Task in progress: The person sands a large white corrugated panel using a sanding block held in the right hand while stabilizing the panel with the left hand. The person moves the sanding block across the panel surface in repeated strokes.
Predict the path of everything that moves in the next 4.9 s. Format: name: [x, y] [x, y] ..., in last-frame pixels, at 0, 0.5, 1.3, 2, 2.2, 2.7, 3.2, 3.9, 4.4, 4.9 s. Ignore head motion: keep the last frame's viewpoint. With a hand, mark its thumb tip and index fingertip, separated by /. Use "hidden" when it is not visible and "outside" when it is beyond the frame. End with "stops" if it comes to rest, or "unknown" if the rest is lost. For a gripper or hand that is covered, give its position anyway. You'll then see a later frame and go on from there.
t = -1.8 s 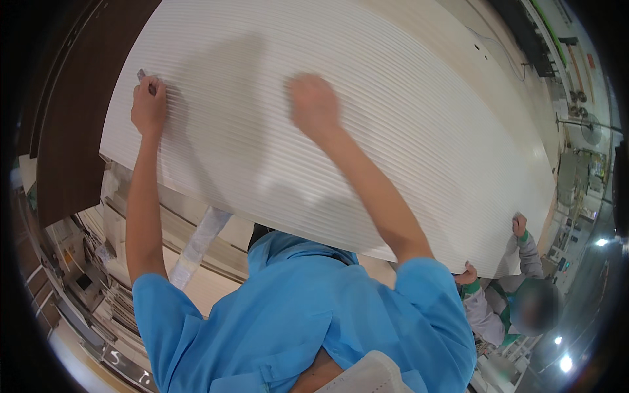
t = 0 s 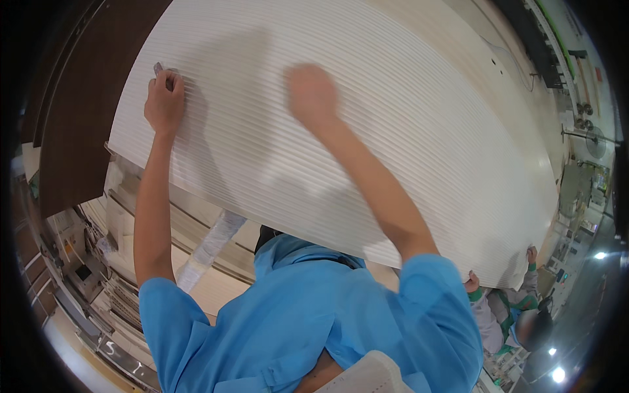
folded gray-purple sandpaper piece: hidden [428, 145] [269, 56] [292, 58] [252, 48] [338, 84] [417, 134] [223, 36] [385, 102] [397, 109]
right hand: [334, 99]/[331, 95] [424, 144]/[424, 142] [283, 66]/[277, 62] [298, 66]/[295, 59] [273, 57]/[267, 53] [374, 108]/[371, 103] [414, 133]/[415, 129] [242, 42]/[236, 39] [384, 110]/[380, 101] [393, 110]/[391, 105]

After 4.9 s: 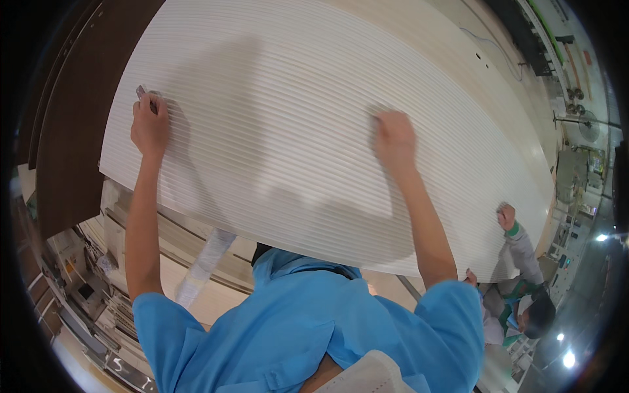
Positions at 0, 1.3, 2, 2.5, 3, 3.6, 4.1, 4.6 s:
folded gray-purple sandpaper piece: [377, 118] hidden [401, 124] [326, 83] [387, 115] [283, 69] [280, 69] [427, 132]
right hand: [374, 119]/[371, 114] [322, 93]/[316, 86] [401, 127]/[401, 122] [325, 90]/[324, 82] [389, 119]/[384, 112] [299, 77]/[292, 72] [296, 80]/[291, 74] [423, 135]/[423, 130]

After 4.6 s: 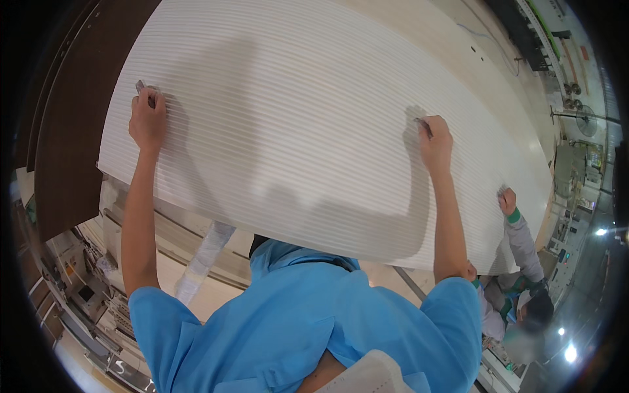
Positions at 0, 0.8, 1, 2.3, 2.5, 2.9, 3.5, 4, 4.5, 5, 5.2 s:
folded gray-purple sandpaper piece: [423, 125] [392, 108] [386, 106] [313, 66] [247, 43] [370, 89] [406, 114] [268, 55] [398, 104] [218, 36] [314, 62]
right hand: [418, 127]/[419, 123] [392, 114]/[389, 109] [388, 111]/[386, 103] [312, 68]/[310, 62] [262, 52]/[257, 47] [365, 91]/[362, 85] [406, 118]/[401, 110] [289, 63]/[281, 59] [398, 105]/[398, 100] [236, 43]/[231, 39] [323, 69]/[316, 62]

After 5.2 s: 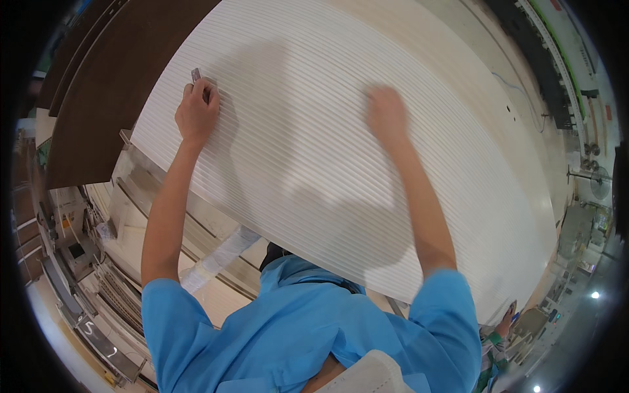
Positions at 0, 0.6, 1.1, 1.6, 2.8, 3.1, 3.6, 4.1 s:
folded gray-purple sandpaper piece: [203, 87] [200, 86] [200, 89] [201, 88] [326, 156] [327, 197] [315, 183] [322, 188]
folded gray-purple sandpaper piece: [369, 94] [299, 51] [442, 150] [292, 42] [341, 167] [346, 190] [351, 198] [348, 202]
left hand: [214, 89]/[209, 89] [212, 89]/[207, 89] [211, 90]/[206, 89] [212, 91]/[208, 91] [329, 161]/[342, 156] [330, 190]/[336, 199] [342, 199]/[326, 197] [339, 203]/[331, 202]
right hand: [375, 104]/[370, 95] [319, 66]/[312, 59] [443, 151]/[444, 148] [310, 54]/[306, 49] [350, 138]/[339, 139] [354, 174]/[348, 177] [362, 191]/[355, 192] [359, 192]/[351, 187]

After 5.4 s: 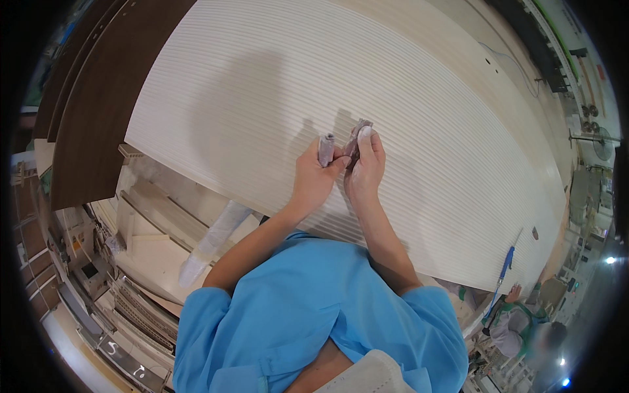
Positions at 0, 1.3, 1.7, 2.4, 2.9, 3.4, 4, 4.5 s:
folded gray-purple sandpaper piece: [326, 150] [208, 87] [209, 82] [208, 81] [212, 83] [209, 85] stops
folded gray-purple sandpaper piece: [357, 142] [261, 41] [439, 123] [437, 122] [415, 96] [357, 64] [251, 27] [449, 126]
left hand: [346, 158]/[337, 156] [215, 82]/[206, 89] [215, 77]/[208, 87] [215, 77]/[206, 87] [218, 80]/[208, 88] [216, 80]/[207, 88] stops
right hand: [365, 128]/[355, 130] [285, 49]/[280, 46] [431, 120]/[428, 114] [431, 120]/[432, 116] [409, 95]/[409, 90] [365, 71]/[359, 65] [267, 30]/[263, 30] [445, 125]/[443, 118]

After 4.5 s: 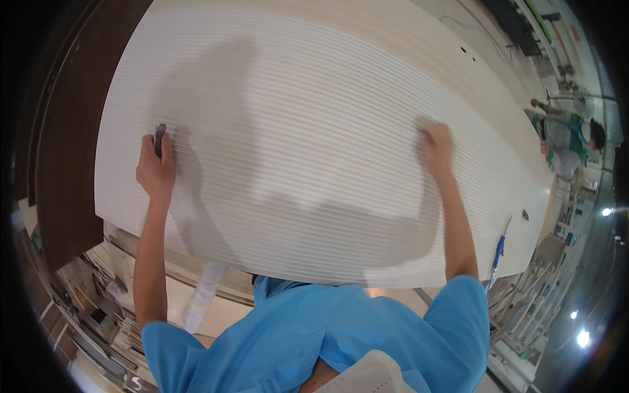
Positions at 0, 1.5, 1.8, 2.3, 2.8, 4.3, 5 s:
folded gray-purple sandpaper piece: [426, 134] [241, 61] [435, 131] [314, 73] [377, 94] [418, 123] [214, 48]
right hand: [421, 133]/[418, 126] [259, 68]/[250, 64] [426, 128]/[422, 121] [321, 81]/[315, 77] [373, 92]/[371, 88] [412, 120]/[411, 115] [227, 57]/[222, 52]

